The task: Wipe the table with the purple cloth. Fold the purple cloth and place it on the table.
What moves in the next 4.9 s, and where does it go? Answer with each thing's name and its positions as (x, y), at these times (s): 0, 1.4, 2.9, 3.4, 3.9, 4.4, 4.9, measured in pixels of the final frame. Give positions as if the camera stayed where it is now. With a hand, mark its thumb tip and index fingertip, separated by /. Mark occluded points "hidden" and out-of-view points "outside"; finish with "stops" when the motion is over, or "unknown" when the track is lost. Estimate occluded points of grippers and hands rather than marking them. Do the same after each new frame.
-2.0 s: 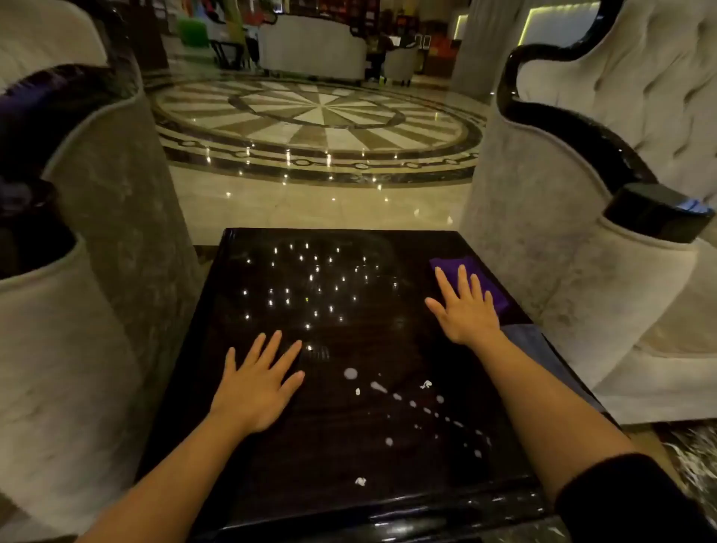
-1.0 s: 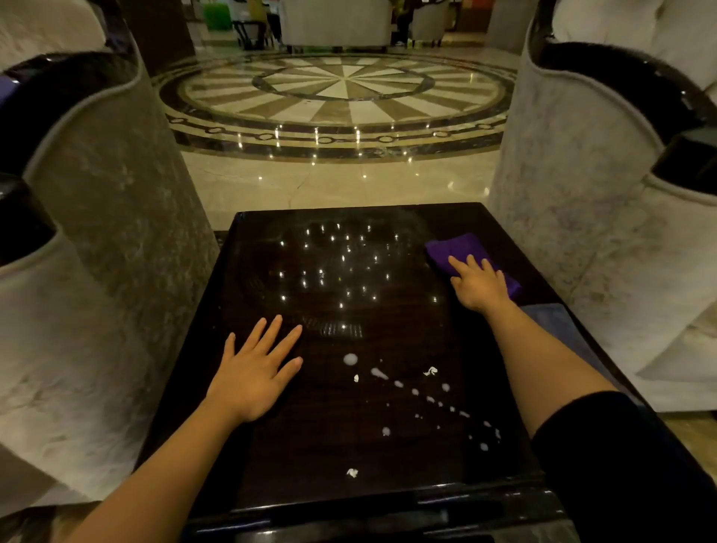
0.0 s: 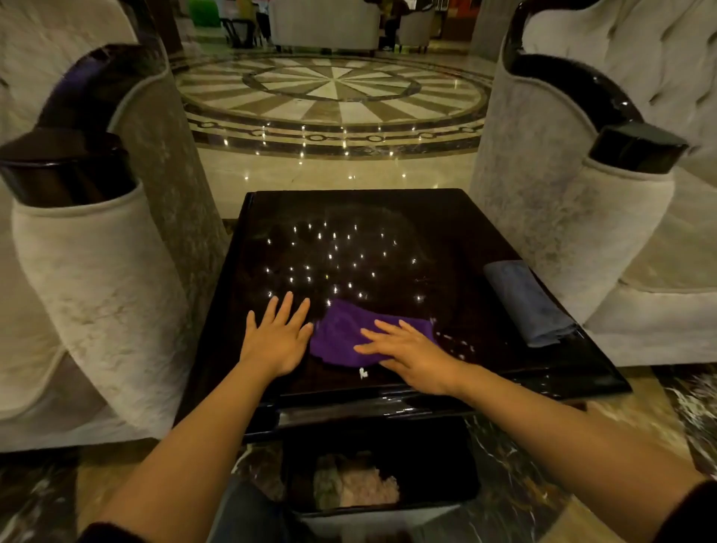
purple cloth: (367, 336) (445, 298) (378, 395) (396, 411) (403, 411) (390, 407) (406, 359)
left hand: (308, 322)/(304, 295) (309, 321)/(303, 294) (338, 301)/(342, 309) (378, 381)/(382, 363) (374, 362)/(392, 327) (354, 368)/(367, 338) (358, 314)/(365, 277)
right hand: (378, 359)/(352, 341) (428, 284)/(425, 265) (373, 386)/(347, 358) (402, 427)/(388, 348) (449, 383)/(436, 365) (436, 371)/(421, 360) (452, 302)/(437, 277)

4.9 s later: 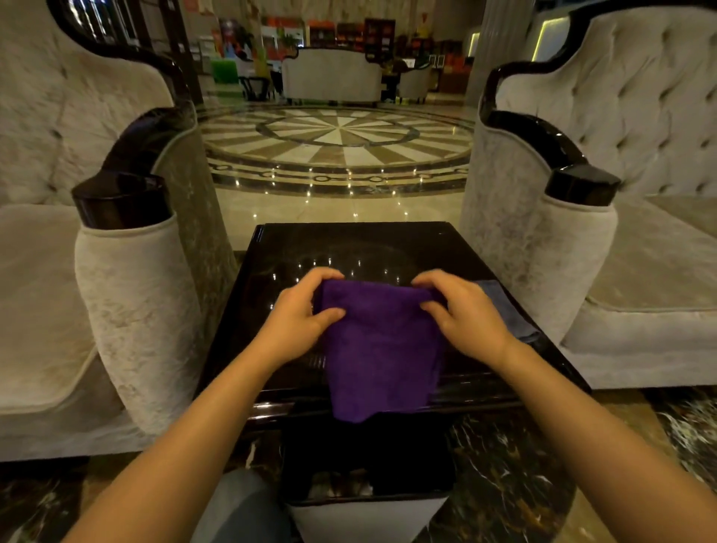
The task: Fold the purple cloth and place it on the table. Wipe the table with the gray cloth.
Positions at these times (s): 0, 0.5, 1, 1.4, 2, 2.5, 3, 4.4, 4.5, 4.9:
purple cloth: (382, 348) (385, 339) (379, 351) (379, 344) (375, 338) (388, 307) (449, 248) (462, 259) stops
gray cloth: (507, 312) (507, 312) (507, 312) (507, 312) (507, 312) (507, 312) (507, 312) (490, 314) (487, 315) (420, 320)
left hand: (345, 313)/(349, 281) (343, 332)/(352, 311) (345, 342)/(346, 338) (357, 356)/(359, 334) (353, 323)/(352, 324) (359, 284)/(362, 279) (361, 297)/(358, 281) (305, 329)/(301, 309) stops
right hand: (420, 304)/(408, 284) (421, 331)/(413, 320) (407, 342)/(408, 341) (407, 353)/(398, 338) (386, 326)/(390, 325) (390, 306)/(378, 293) (456, 253)/(456, 243) (476, 304)/(483, 291) (474, 304)/(479, 291) (397, 324)/(395, 305)

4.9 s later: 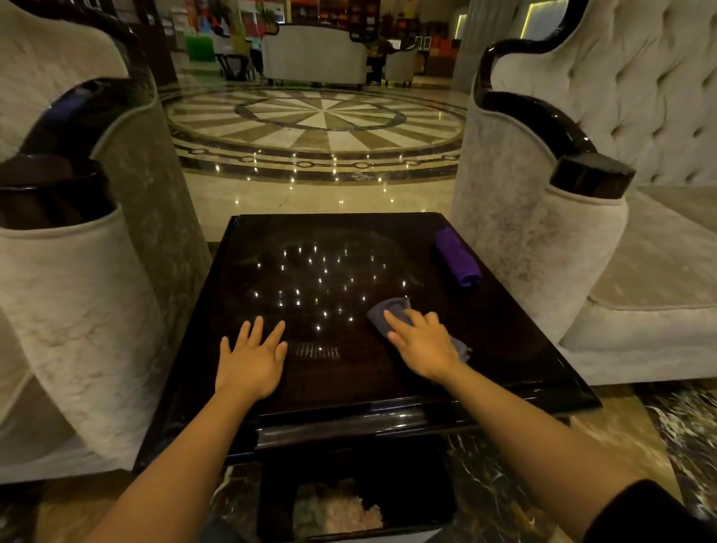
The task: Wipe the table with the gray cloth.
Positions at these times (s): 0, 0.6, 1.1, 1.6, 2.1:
gray cloth: (414, 329) (334, 370) (423, 285) (371, 292) (333, 363)
right hand: (388, 331)/(385, 308) (323, 388)/(298, 365) (411, 276)/(412, 262) (349, 287)/(344, 272) (310, 379)/(291, 355)

